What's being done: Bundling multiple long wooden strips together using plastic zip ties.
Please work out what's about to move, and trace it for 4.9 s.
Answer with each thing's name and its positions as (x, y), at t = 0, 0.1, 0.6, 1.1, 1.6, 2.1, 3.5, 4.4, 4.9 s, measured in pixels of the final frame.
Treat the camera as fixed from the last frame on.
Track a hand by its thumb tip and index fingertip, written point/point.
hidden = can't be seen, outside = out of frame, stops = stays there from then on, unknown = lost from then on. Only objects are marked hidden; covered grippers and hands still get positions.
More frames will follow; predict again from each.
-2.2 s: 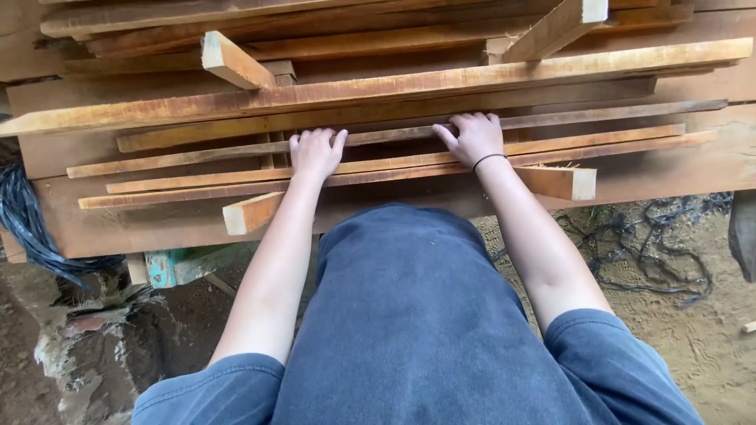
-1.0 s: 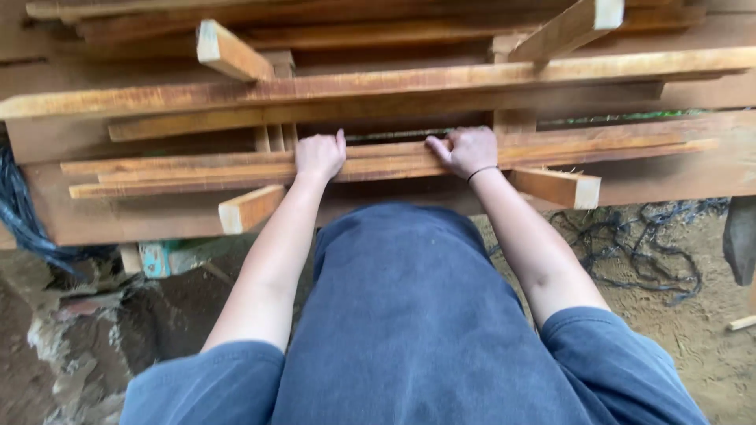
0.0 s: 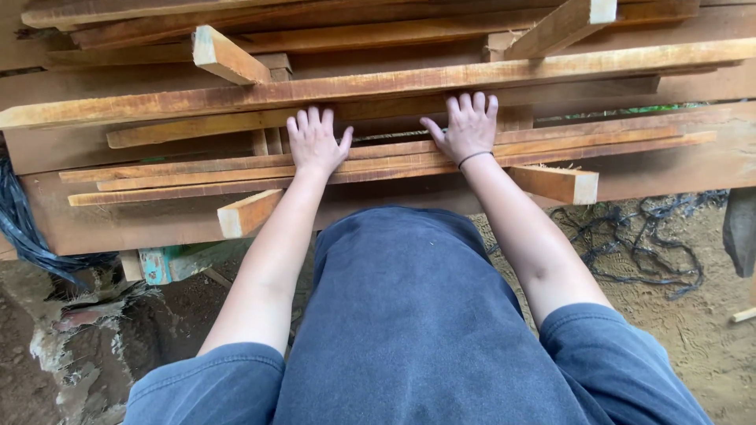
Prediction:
short tan wooden strip: (384, 110) (385, 109) (387, 132) (387, 134) (384, 134) (380, 135) (380, 146) stops
long pointed wooden strip: (380, 85) (380, 85) (380, 85) (380, 85) (380, 85) (380, 85) (383, 171) (378, 182) (378, 182)
pale cream wooden strip: hidden hidden hidden hidden hidden hidden (391, 85) (383, 111) (387, 161)
left hand: (347, 132)/(328, 117) (344, 130)/(329, 117) (345, 132)/(328, 126) (349, 120)/(335, 137) (346, 140)/(330, 131) (343, 132)/(333, 139) (339, 188)/(339, 174) (330, 130)/(327, 109) (346, 182)/(340, 158)
right hand: (428, 123)/(452, 106) (427, 118)/(451, 107) (431, 116)/(451, 107) (414, 129)/(436, 133) (419, 131)/(438, 122) (418, 139)/(434, 126) (437, 176)/(434, 163) (432, 120)/(435, 97) (432, 170)/(434, 142)

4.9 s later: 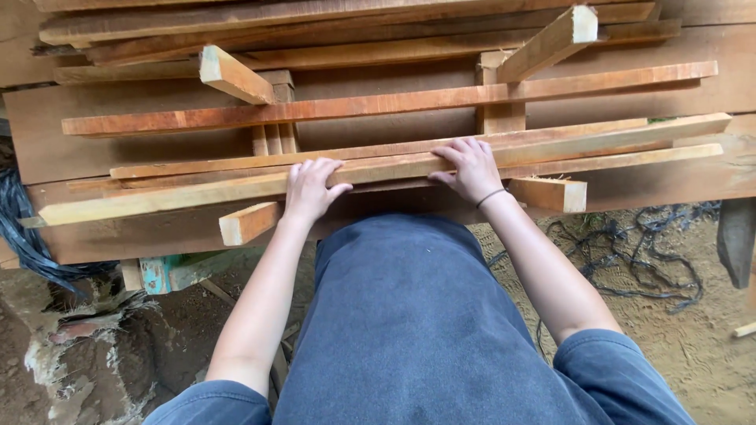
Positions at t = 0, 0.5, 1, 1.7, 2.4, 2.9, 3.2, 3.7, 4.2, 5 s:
reddish orange wooden strip: (390, 103) (390, 103) (390, 103) (391, 146) (389, 161) (390, 159) (388, 168) (387, 169) (392, 170) (386, 166)
left hand: (348, 189)/(342, 165) (349, 174)/(339, 171) (335, 126)/(323, 114) (348, 148)/(331, 139) (353, 156)/(348, 160) (355, 161)/(344, 158) (348, 173)/(339, 157) (371, 203)/(369, 161) (373, 189)/(367, 163) (379, 146)/(350, 114)
right hand: (432, 178)/(434, 151) (420, 182)/(429, 157) (432, 122)/(440, 111) (420, 148)/(430, 133) (418, 151)/(422, 149) (413, 158)/(420, 150) (410, 173)/(412, 154) (403, 199)/(402, 157) (399, 186)/(400, 159) (404, 141)/(427, 106)

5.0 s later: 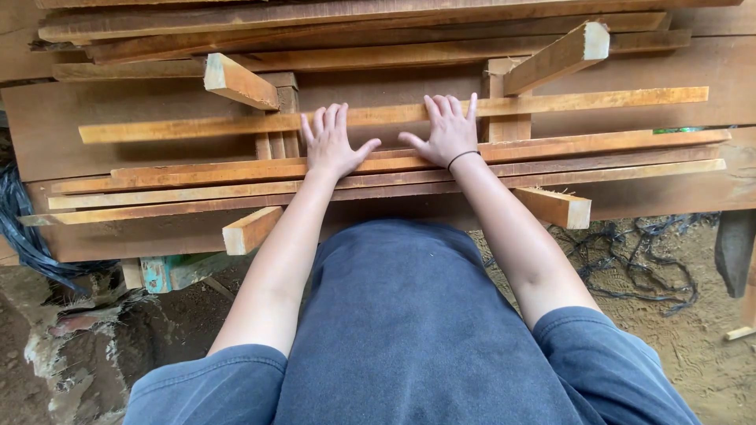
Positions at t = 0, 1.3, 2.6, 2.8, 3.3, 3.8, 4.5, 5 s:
long pointed wooden strip: (380, 191) (380, 191) (380, 191) (380, 191) (380, 191) (380, 191) (380, 191) (382, 143)
pale cream wooden strip: (385, 181) (385, 181) (385, 181) (385, 181) (385, 181) (385, 181) (385, 181) (387, 131)
reddish orange wooden strip: (390, 163) (390, 163) (390, 163) (390, 163) (390, 163) (390, 163) (390, 163) (390, 118)
golden yellow wooden strip: (393, 114) (384, 148) (387, 145) (386, 140) (387, 141) (385, 149) (395, 158) (397, 108)
left hand: (376, 140)/(346, 106) (357, 144)/(347, 147) (357, 144)/(344, 140) (356, 142)/(341, 136) (349, 137)/(339, 137) (348, 146)/(342, 150) (304, 205)/(312, 213) (303, 97)/(305, 136)
right hand: (402, 135)/(426, 99) (403, 153)/(417, 131) (406, 144)/(421, 130) (405, 144)/(423, 129) (408, 139)/(424, 126) (408, 154)/(420, 142) (477, 189)/(468, 203) (486, 96)/(466, 117)

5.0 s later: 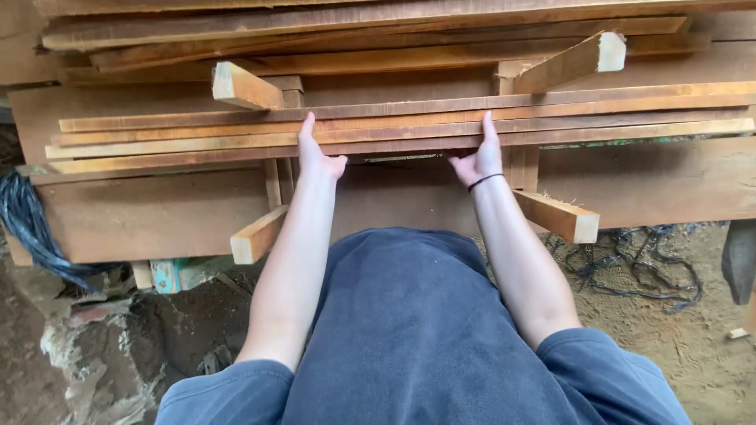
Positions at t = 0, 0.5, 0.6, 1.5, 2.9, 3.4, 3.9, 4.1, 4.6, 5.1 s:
long pointed wooden strip: (390, 146) (383, 144) (383, 141) (393, 135) (314, 122) stops
pale cream wooden strip: (396, 135) (385, 133) (385, 130) (395, 122) (326, 108) stops
reddish orange wooden strip: (399, 122) (388, 120) (388, 115) (399, 109) (329, 96) stops
golden yellow wooden strip: (404, 109) (392, 110) (395, 109) (402, 101) (332, 81) stops
dark plastic tie: hidden hidden hidden hidden hidden (111, 207) (140, 157) (166, 137) (240, 81) (247, 82)
left hand: (312, 99)/(312, 136) (303, 114)/(314, 129) (304, 110)/(316, 127) (379, 104)/(361, 97) (92, 214)/(90, 213) (118, 217)/(122, 216) (149, 191)/(150, 184) (188, 173)/(189, 167) (245, 155)/(246, 147) (253, 161)/(273, 151)
right hand: (494, 100)/(473, 119) (423, 108)/(439, 82) (403, 109)/(419, 88) (397, 106)/(420, 88) (93, 221)/(94, 214) (135, 201)/(140, 195) (134, 165)/(161, 142) (147, 124)/(152, 117) (209, 67)/(208, 60) (232, 80)/(232, 81)

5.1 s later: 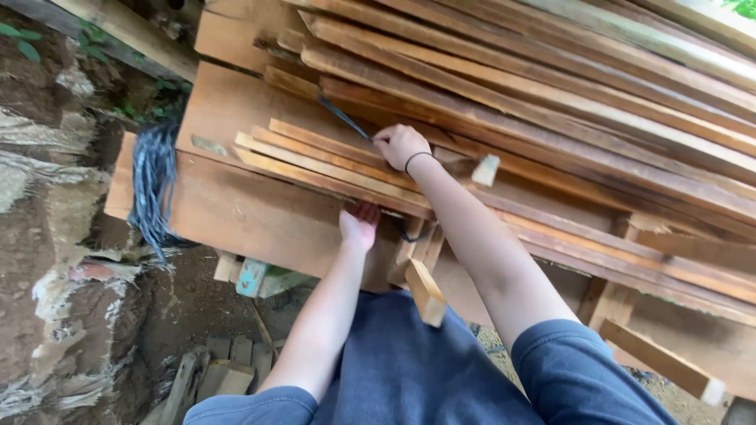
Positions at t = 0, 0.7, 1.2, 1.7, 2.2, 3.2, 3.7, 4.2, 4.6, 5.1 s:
dark plastic tie: (390, 151) (389, 160) (396, 164) (405, 166) (389, 197) (368, 166) (362, 169) (376, 158) (378, 168) (383, 167)
left hand: (341, 203)/(359, 200) (359, 192)/(371, 190) (361, 188)/(374, 185) (362, 187)/(376, 184) (369, 202)/(365, 196) (365, 169)/(374, 174) (350, 158)/(351, 165) (343, 220)/(339, 219) (372, 182)/(369, 182) (390, 154)/(375, 138)
right hand: (379, 145)/(376, 144) (395, 164)/(404, 169) (408, 158)/(412, 164) (398, 161)/(400, 166) (411, 152)/(409, 151) (371, 168)/(373, 169) (373, 165)/(369, 160) (385, 146)/(380, 135) (389, 160)/(382, 153) (388, 161)/(388, 166)

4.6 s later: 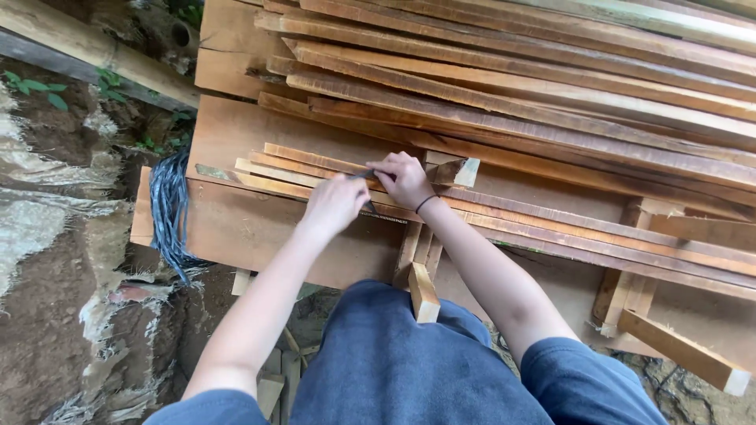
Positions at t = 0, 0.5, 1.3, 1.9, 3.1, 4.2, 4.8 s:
left hand: (362, 196)/(360, 196) (378, 167)/(362, 152) (372, 179)/(371, 179) (365, 202)/(366, 218) (375, 203)/(381, 213) (375, 202)/(382, 218) (376, 159)/(379, 173)
right hand: (378, 172)/(371, 166) (377, 173)/(378, 178) (389, 186)/(383, 184) (383, 144)/(390, 150) (380, 174)/(383, 174) (379, 154)/(378, 167) (380, 156)/(379, 165)

